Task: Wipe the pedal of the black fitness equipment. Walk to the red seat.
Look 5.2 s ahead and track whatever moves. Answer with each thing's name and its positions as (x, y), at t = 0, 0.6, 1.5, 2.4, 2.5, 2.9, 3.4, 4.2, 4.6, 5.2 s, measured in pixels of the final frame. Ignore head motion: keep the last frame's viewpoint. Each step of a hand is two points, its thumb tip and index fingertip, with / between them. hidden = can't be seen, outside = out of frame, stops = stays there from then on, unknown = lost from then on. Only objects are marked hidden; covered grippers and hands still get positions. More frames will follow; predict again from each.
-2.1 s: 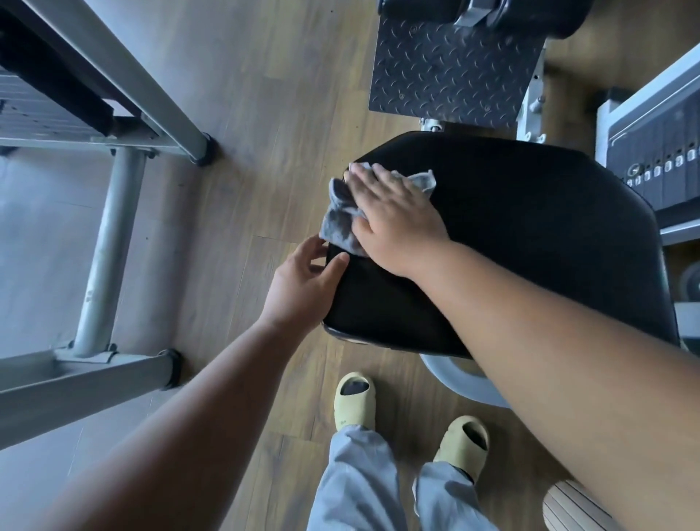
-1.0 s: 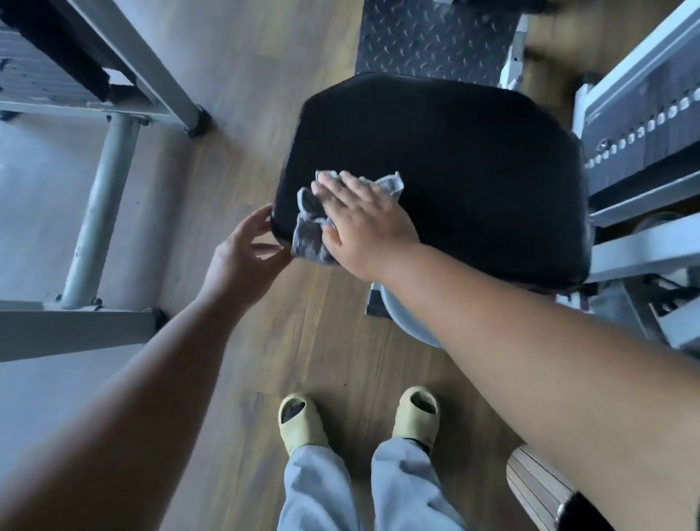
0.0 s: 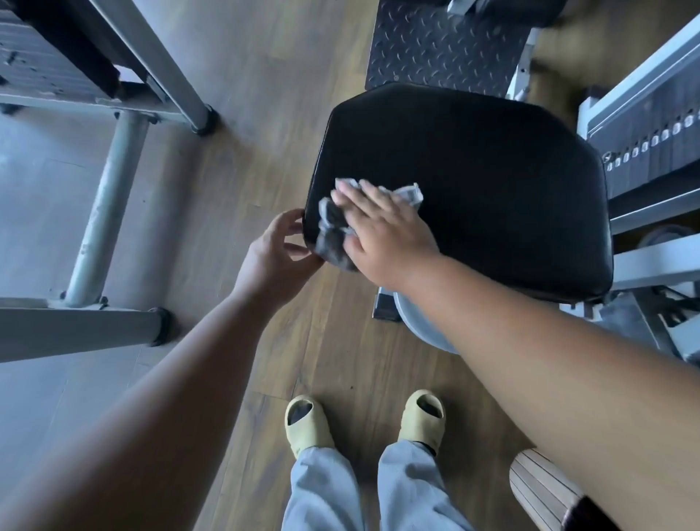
gray cleaning cloth: (359, 219) (502, 248) hidden hidden hidden hidden hidden hidden hidden outside
left hand: (327, 251)/(306, 213) (287, 313)/(276, 279) unknown
right hand: (350, 231)/(344, 198) (534, 240)/(528, 229) unknown

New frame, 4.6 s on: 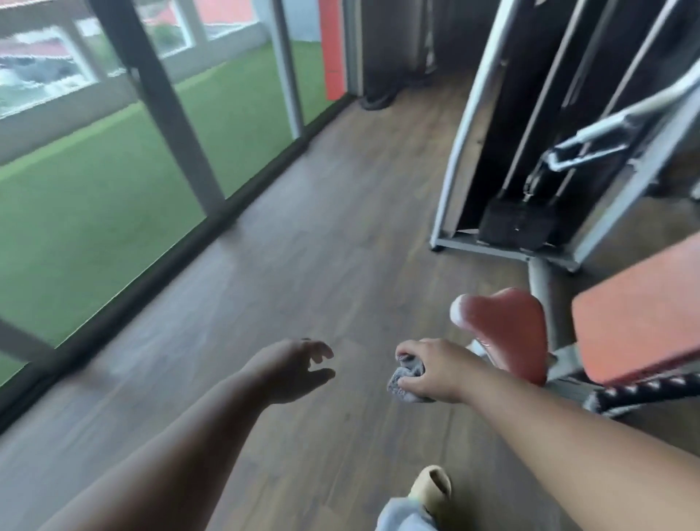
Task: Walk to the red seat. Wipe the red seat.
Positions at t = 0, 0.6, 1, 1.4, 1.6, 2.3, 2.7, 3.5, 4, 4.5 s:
gray cleaning cloth: (408, 379) (504, 300) (524, 300) (517, 334) (532, 348) (509, 341) (513, 335) (535, 326) (518, 312) (518, 328)
left hand: (334, 372)/(333, 356) (453, 275)/(451, 272) (498, 273)/(503, 275) (488, 303)/(496, 296) (490, 310)/(496, 300) stops
right hand: (400, 379)/(397, 358) (501, 292)/(495, 282) (524, 298)/(525, 295) (524, 329)/(529, 329) (539, 345)/(548, 345) (511, 342)/(519, 338) (512, 338)/(520, 334) (531, 321)/(539, 322) (515, 311)/(522, 306) (520, 327)/(526, 320)

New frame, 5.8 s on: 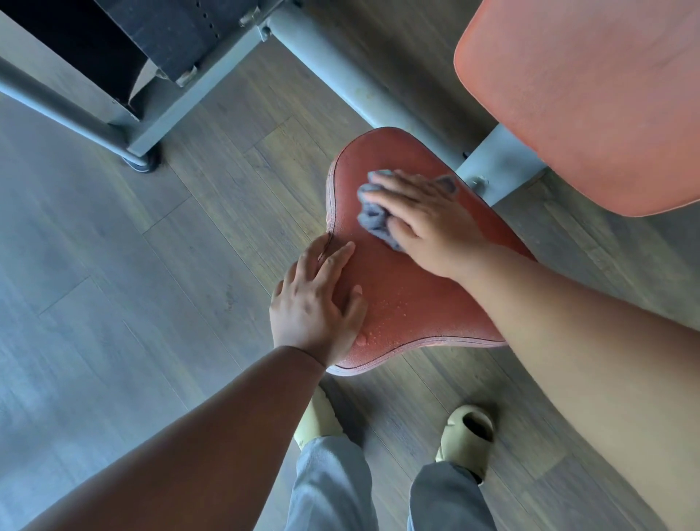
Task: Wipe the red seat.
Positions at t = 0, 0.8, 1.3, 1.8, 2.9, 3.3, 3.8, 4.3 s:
gray cleaning cloth: (389, 208) (405, 252) (388, 266) (366, 276) (319, 309) (348, 175) (476, 205) (369, 146)
left hand: (357, 288)/(351, 246) (382, 239)/(375, 212) (407, 295)/(411, 251) (381, 305)/(387, 264) (337, 316)/(305, 274) (365, 175)/(349, 151) (498, 203)/(483, 208) (380, 133)/(383, 135)
right hand: (396, 215)/(370, 195) (451, 228)/(442, 194) (482, 254)/(489, 222) (485, 253)/(489, 219) stops

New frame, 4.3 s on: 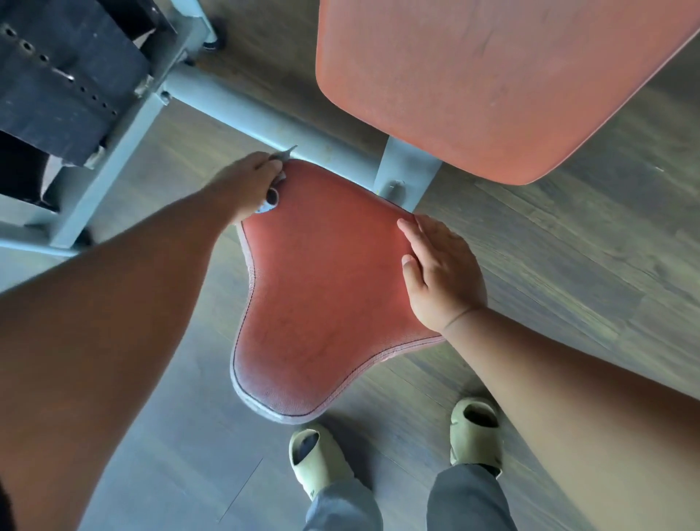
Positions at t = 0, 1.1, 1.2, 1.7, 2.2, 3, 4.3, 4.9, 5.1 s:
gray cleaning cloth: (271, 183) (335, 331) (357, 318) (359, 322) (423, 290) (393, 231) (455, 279) (364, 277) (327, 253)
left hand: (277, 168)/(282, 169) (367, 364)/(369, 314) (387, 355)/(397, 301) (341, 342)/(314, 278) (325, 332)/(308, 281) (315, 328)/(303, 282) (307, 331)/(300, 282) (305, 330)/(297, 281) (299, 323)/(260, 279)
right hand: (413, 254)/(407, 219) (413, 253)/(406, 223) (417, 250)/(406, 228) (357, 317)/(356, 274) (401, 293)/(410, 262) (373, 203)/(392, 212) (453, 264)/(477, 256) (345, 279)/(349, 238) (305, 258)/(306, 223)

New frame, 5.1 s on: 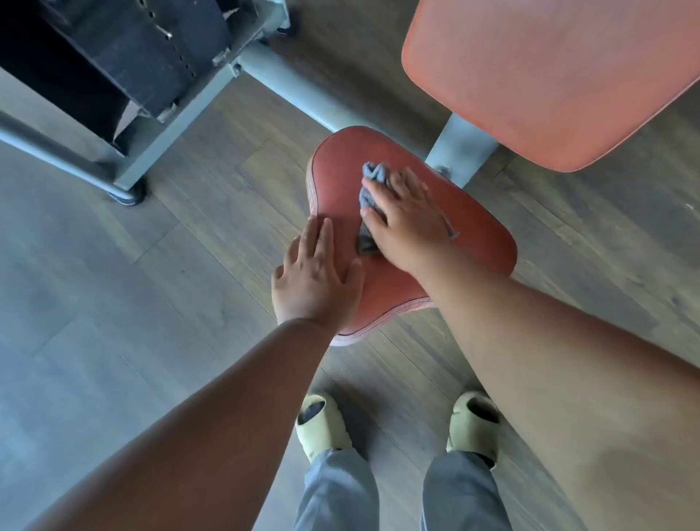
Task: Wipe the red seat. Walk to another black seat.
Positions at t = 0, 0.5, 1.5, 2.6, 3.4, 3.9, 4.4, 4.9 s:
gray cleaning cloth: (383, 208) (327, 244) (320, 302) (321, 263) (383, 250) (341, 269) (378, 380) hidden
left hand: (353, 260)/(324, 218) (317, 296)/(297, 259) (297, 343)/(293, 313) (332, 251)/(298, 253) (426, 250)/(425, 213) (313, 298)/(302, 268) (201, 499)/(204, 436) unknown
right hand: (365, 207)/(367, 180) (323, 250)/(318, 222) (320, 302)/(304, 278) (379, 247)/(368, 218) (441, 208)/(427, 199) (338, 293)/(335, 253) (335, 344)/(370, 364) unknown

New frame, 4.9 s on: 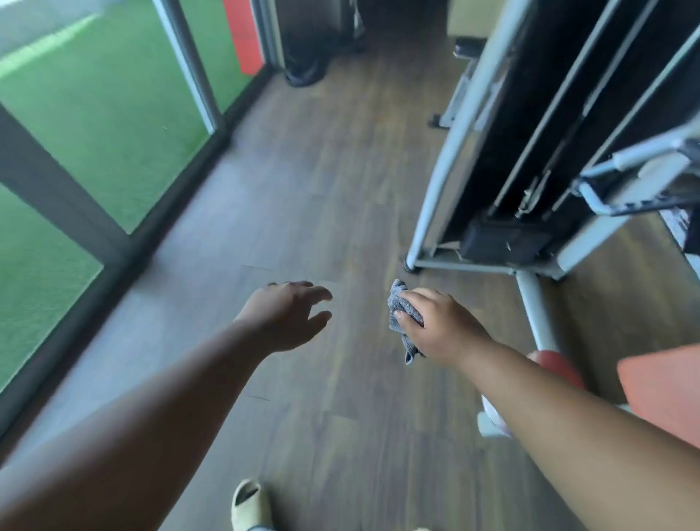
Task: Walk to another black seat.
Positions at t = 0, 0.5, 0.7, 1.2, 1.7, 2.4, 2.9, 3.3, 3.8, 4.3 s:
gray cleaning cloth: (405, 317) (229, 251) (259, 205) (308, 97) (320, 47) (383, 1) outside outside outside outside
left hand: (323, 307)/(324, 292) (158, 232)/(166, 224) (200, 185)/(207, 183) (257, 83)/(259, 84) (277, 23)/(280, 27) outside outside outside outside outside/(475, 3)
right hand: (392, 308)/(391, 300) (218, 225)/(227, 231) (247, 180)/(256, 185) (298, 77)/(293, 66) (315, 32)/(310, 35) outside outside outside outside outside

